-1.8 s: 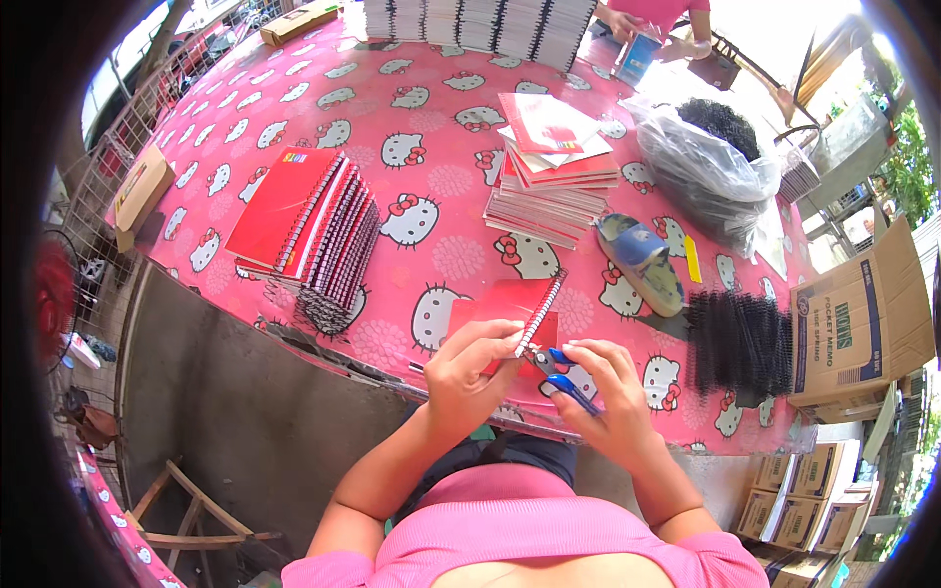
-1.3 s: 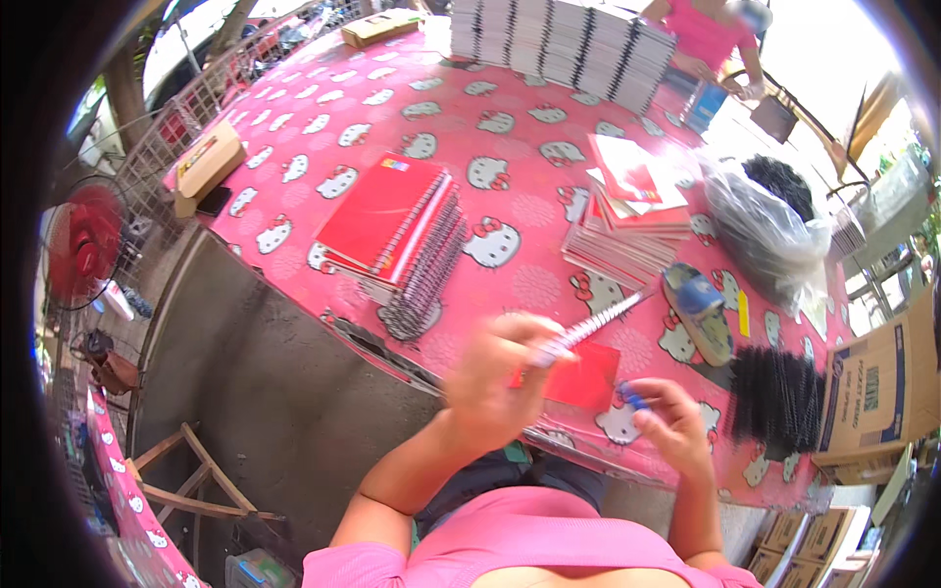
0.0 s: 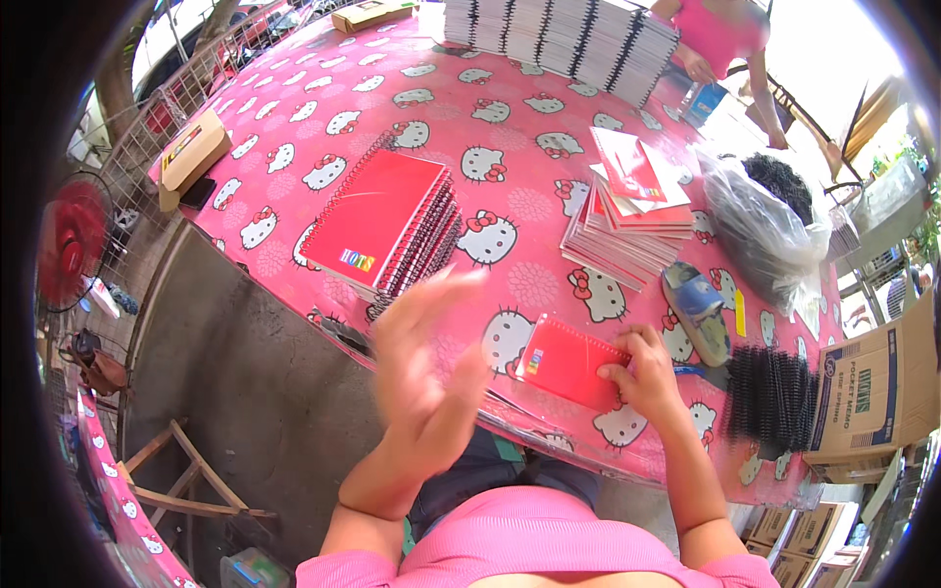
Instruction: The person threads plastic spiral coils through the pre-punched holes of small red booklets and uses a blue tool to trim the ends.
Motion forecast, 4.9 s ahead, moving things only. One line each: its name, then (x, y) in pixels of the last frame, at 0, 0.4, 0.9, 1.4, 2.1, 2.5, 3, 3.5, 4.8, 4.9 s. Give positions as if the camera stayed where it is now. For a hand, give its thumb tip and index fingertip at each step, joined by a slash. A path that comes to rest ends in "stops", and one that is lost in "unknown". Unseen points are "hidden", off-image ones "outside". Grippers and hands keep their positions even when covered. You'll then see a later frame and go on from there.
blue slipper: (697, 312) (697, 312) (697, 312) (697, 312) (697, 312) (697, 312) (697, 312) (711, 312) (680, 349) (622, 339)
small red booklet: (570, 363) (590, 369) (599, 356) (599, 360) (591, 361) (586, 360) (586, 361) (592, 367) (581, 373) (575, 367)
black spiral coil: hidden hidden hidden (650, 385) (642, 381) (634, 384) (626, 383) (635, 402) (605, 378) (595, 367)
left hand: (471, 349)/(463, 276) (541, 372)/(562, 328) (596, 368)/(607, 359) (613, 376)/(609, 365) (613, 377)/(611, 363) (600, 376)/(607, 362) (600, 377)/(605, 365) (604, 390)/(603, 367) (566, 353)/(567, 322) (556, 351)/(561, 319)
right hand: (606, 371)/(621, 343) (597, 369)/(619, 366) (723, 369)/(742, 371) (642, 398)/(650, 378) (637, 389)/(640, 373) (620, 384)/(633, 371) (623, 377)/(630, 374) (717, 350)/(732, 336) (633, 359)/(635, 320) (635, 361)/(638, 317)

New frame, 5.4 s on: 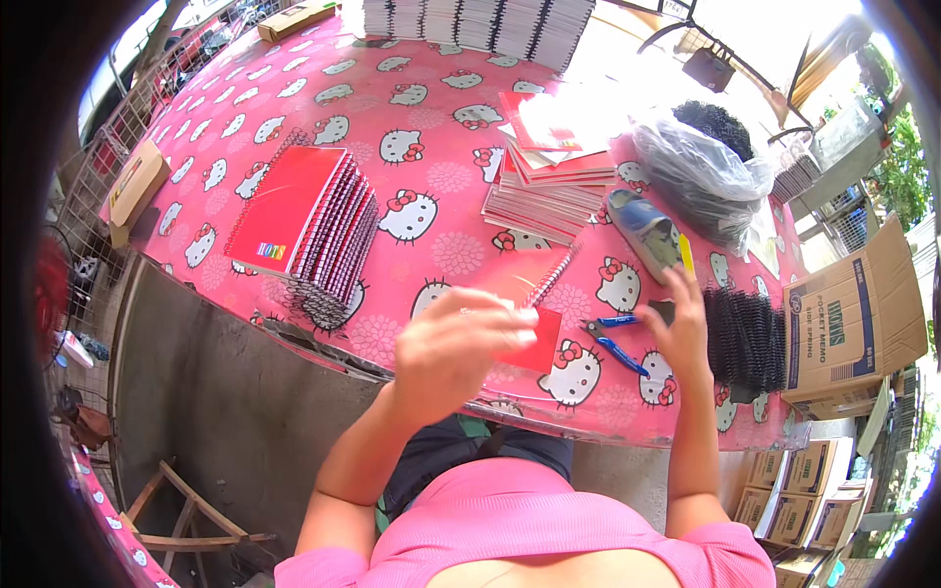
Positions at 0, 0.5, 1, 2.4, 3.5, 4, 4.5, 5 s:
blue-handled cutters: (610, 338) (566, 370) (631, 332) stops
small red booklet: (518, 285) (518, 302) (513, 299) (285, 202) stops
small red booklet: (529, 347) (529, 347) (529, 347) (508, 327) (499, 340) stops
black spiral coil: (548, 279) (539, 305) (537, 293) (319, 209) stops
black spiral coil: hidden hidden hidden hidden (709, 316) (592, 356) (582, 358) (581, 360)
left hand: (516, 331)/(522, 318) (514, 344)/(518, 331) (509, 329)/(513, 320) (468, 311)/(435, 243) (528, 352)/(531, 335) (539, 360)/(531, 343) stops
right hand: (632, 315)/(662, 273) (555, 386)/(567, 347) (590, 352)/(609, 315) (541, 351)/(542, 310) (706, 310)/(711, 311) (583, 364)/(585, 341) (565, 367)/(570, 346) (578, 365)/(576, 346)

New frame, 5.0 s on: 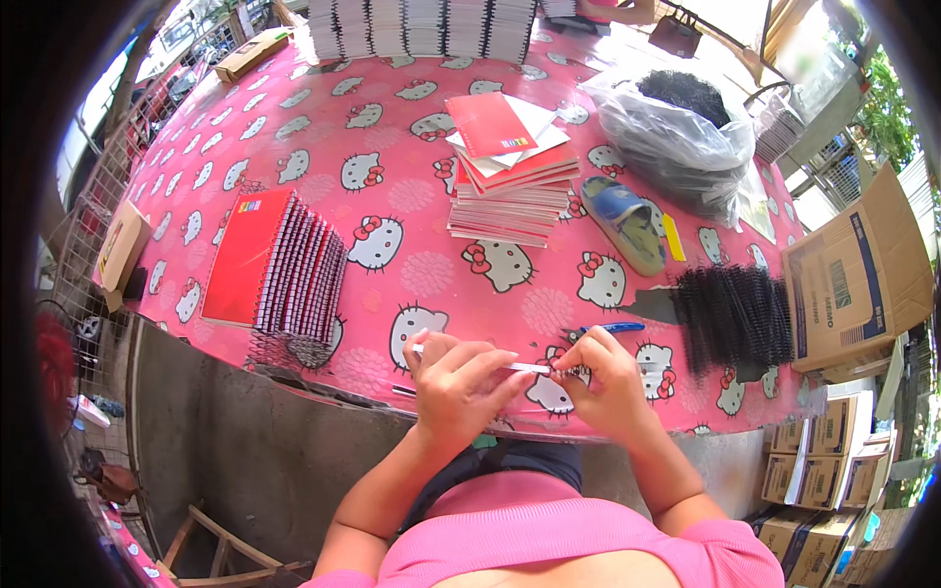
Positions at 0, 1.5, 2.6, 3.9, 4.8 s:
blue-handled cutters: (606, 331) (606, 331) hidden hidden (514, 399)
blue slipper: (623, 223) (672, 206) (508, 326) (607, 249) (607, 249)
small red booklet: (485, 362) (493, 364) (489, 373) (496, 365) (457, 332)
black spiral coil: (566, 370) (553, 373) (511, 368) (496, 352) (480, 334)
left hand: (526, 376)/(511, 362) (516, 377)/(507, 350) (450, 353)/(441, 326) (464, 360)/(459, 333) (469, 380)/(462, 369)
right hand: (565, 375)/(559, 357) (667, 254)/(679, 235) (539, 344)/(529, 310) (490, 375)/(499, 313) (524, 417)/(523, 374)

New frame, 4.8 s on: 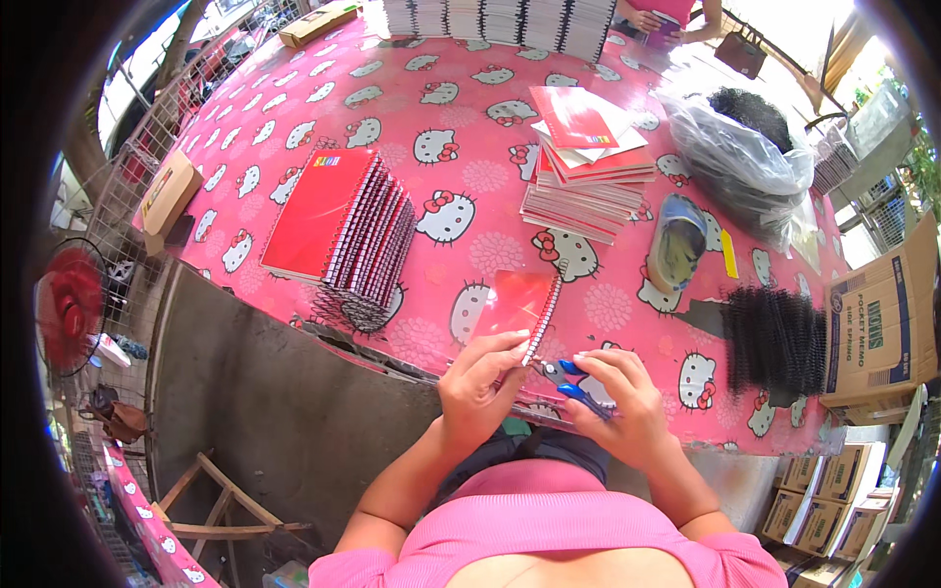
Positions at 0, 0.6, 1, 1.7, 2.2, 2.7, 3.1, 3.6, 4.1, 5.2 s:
blue-handled cutters: (570, 382) (610, 359) (673, 360) stops
small red booklet: (519, 312) (499, 293) (311, 212) stops
small red booklet: (573, 118) (573, 118) (573, 118) (573, 118) (573, 118) (584, 130) (597, 143) (599, 153) (577, 164) (586, 278)
stack of unbound red booklets: (582, 185) (582, 185) (582, 185) (582, 185) (582, 185) (582, 185) (582, 185) (582, 195) (572, 213) (602, 345)
black spiral coil: (544, 316) (495, 264) (268, 202) (268, 202) (268, 202) (268, 202) (268, 202) (268, 202) (268, 202) hidden
left hand: (525, 360)/(523, 347) (422, 321)/(405, 328) (262, 236)/(259, 234) (250, 255)/(238, 242) (474, 217)/(461, 178) (528, 141)/(524, 136) (543, 97)/(558, 110) (530, 82)/(554, 121) (548, 154)/(563, 167) (595, 289)/(599, 221)
right hand: (574, 403)/(581, 359) (613, 372)/(608, 350) (703, 414)/(722, 381) outside (706, 158)/(684, 144) (558, 101)/(557, 80) (605, 105)/(614, 96) (676, 125)/(650, 143) (640, 138)/(588, 165) (615, 293)/(640, 269)

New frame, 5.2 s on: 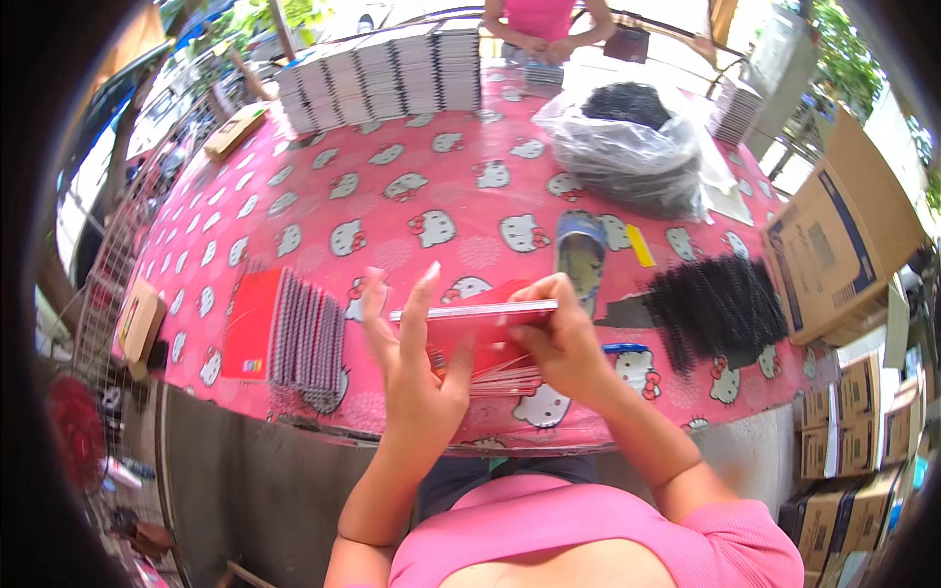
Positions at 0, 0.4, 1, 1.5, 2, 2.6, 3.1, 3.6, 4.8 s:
blue-handled cutters: (623, 350) (623, 350) (623, 350) (623, 350) (623, 350) (623, 350) (623, 350) (623, 350) (537, 412)
blue slipper: (581, 254) (581, 254) (581, 254) (581, 254) (577, 256) (567, 233) (555, 245) (504, 222) (559, 273)
small red booklet: (473, 323) (481, 302) (479, 309) (473, 314) (488, 319) (491, 323) (508, 324) (485, 333) (473, 334)
black spiral coil: hidden (653, 295) (614, 302) (576, 310) (609, 322) (607, 333) (568, 304) (511, 303) (509, 330)
left hand: (473, 332)/(453, 277) (525, 320)/(519, 296) (526, 319)/(517, 297) (528, 323)/(519, 295) (526, 330)/(510, 302) (523, 328)/(499, 306) (523, 314)/(494, 280) (442, 327)/(420, 289) (475, 374)/(470, 376)
right hand: (509, 327)/(522, 299) (644, 308)/(652, 300) (589, 311)/(583, 288) (568, 316)/(568, 291) (576, 239)/(607, 245) (582, 265)/(593, 236) (584, 258)/(578, 236) (548, 232)/(542, 203) (568, 414)/(549, 400)

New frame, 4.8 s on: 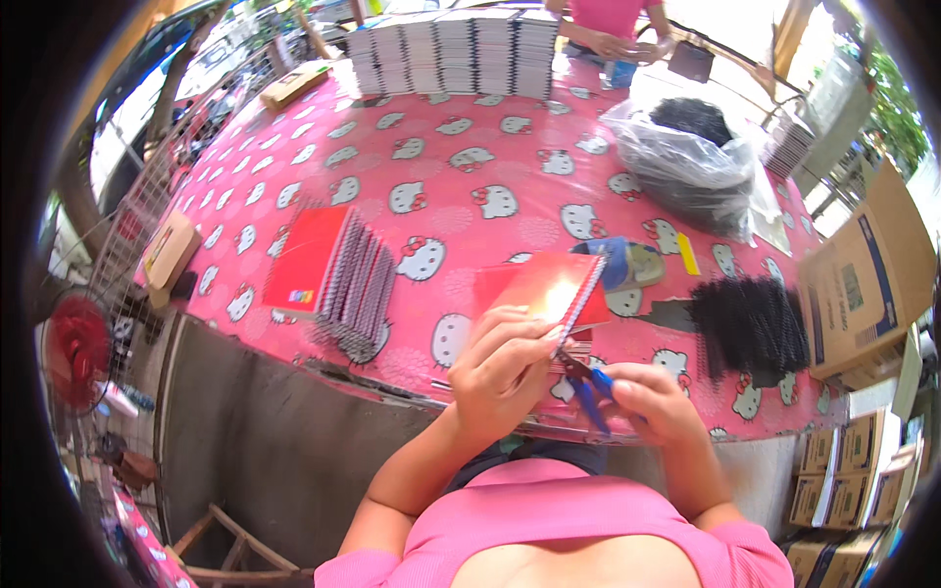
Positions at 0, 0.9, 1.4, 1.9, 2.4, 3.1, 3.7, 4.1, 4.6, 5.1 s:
blue-handled cutters: (587, 387) (649, 370) stops
blue slipper: (620, 265) (620, 265) (620, 265) (620, 265) (620, 265) (620, 265) (620, 265) (620, 265) (615, 267) (608, 237)
small red booklet: (551, 294) (299, 270) (312, 253) stops
small red booklet: (500, 290) (535, 281) (541, 288) (535, 272) (536, 273) (535, 277) (549, 274) (555, 285) (559, 300) (567, 291)
black spiral coil: (582, 298) (427, 271) (344, 258) stops
black spiral coil: hidden hidden hidden hidden (712, 299) (632, 293) (632, 292) (627, 299) (635, 301) (641, 300)
left hand: (541, 336)/(541, 334) (366, 228)/(375, 177) (538, 296)/(533, 236) (569, 284)/(565, 268) (577, 290)/(564, 271) (575, 294)/(569, 274) (579, 297)/(570, 273) (569, 302)/(565, 281) (563, 299)/(557, 273) (576, 293)/(561, 271)
right hand: (615, 393)/(596, 380) (585, 249)/(593, 247) (571, 300)/(587, 277) (693, 313)/(706, 309) (713, 303)/(711, 293) (625, 297)/(618, 281) (618, 298)/(625, 280) (602, 303)/(611, 289) (640, 264)/(654, 241) (633, 272)/(642, 249)

